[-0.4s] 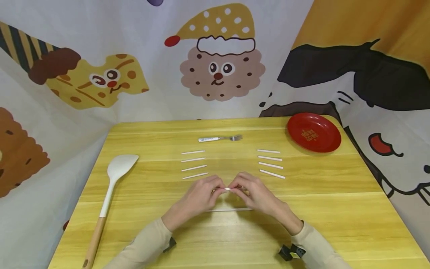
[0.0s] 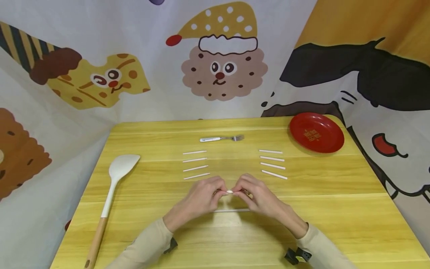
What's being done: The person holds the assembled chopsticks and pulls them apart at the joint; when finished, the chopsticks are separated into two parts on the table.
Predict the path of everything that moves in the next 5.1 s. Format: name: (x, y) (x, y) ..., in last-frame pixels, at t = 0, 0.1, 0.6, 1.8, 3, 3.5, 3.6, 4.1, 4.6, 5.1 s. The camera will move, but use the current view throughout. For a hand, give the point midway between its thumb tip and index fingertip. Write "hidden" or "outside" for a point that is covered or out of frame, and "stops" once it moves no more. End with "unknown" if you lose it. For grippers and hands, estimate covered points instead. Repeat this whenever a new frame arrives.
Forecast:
white chopstick tip half: (218, 193) (220, 191) (163, 167) (185, 178) (198, 183) stops
white chopstick handle half: (241, 193) (243, 191) (302, 172) (284, 179) (276, 184) stops
left hand: (227, 195) (228, 194) (170, 169) (191, 178) (204, 184) stops
right hand: (234, 195) (235, 194) (295, 174) (280, 179) (272, 182) stops

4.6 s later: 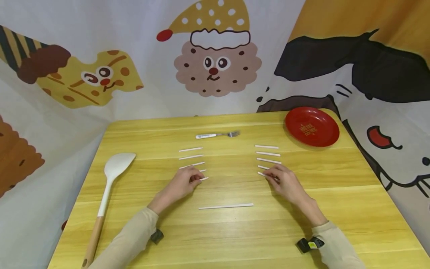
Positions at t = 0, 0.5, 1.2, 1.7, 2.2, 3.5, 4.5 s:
white chopstick tip half: (212, 208) (212, 208) (212, 208) (216, 207) (216, 195) (177, 166) (196, 185)
white chopstick handle half: (240, 205) (240, 205) (240, 205) (238, 205) (240, 195) (287, 174) (268, 182)
left hand: (203, 182) (203, 183) (212, 193) (219, 210) (222, 199) (189, 170) (204, 186)
right hand: (266, 177) (267, 177) (255, 186) (235, 207) (236, 198) (279, 176) (263, 183)

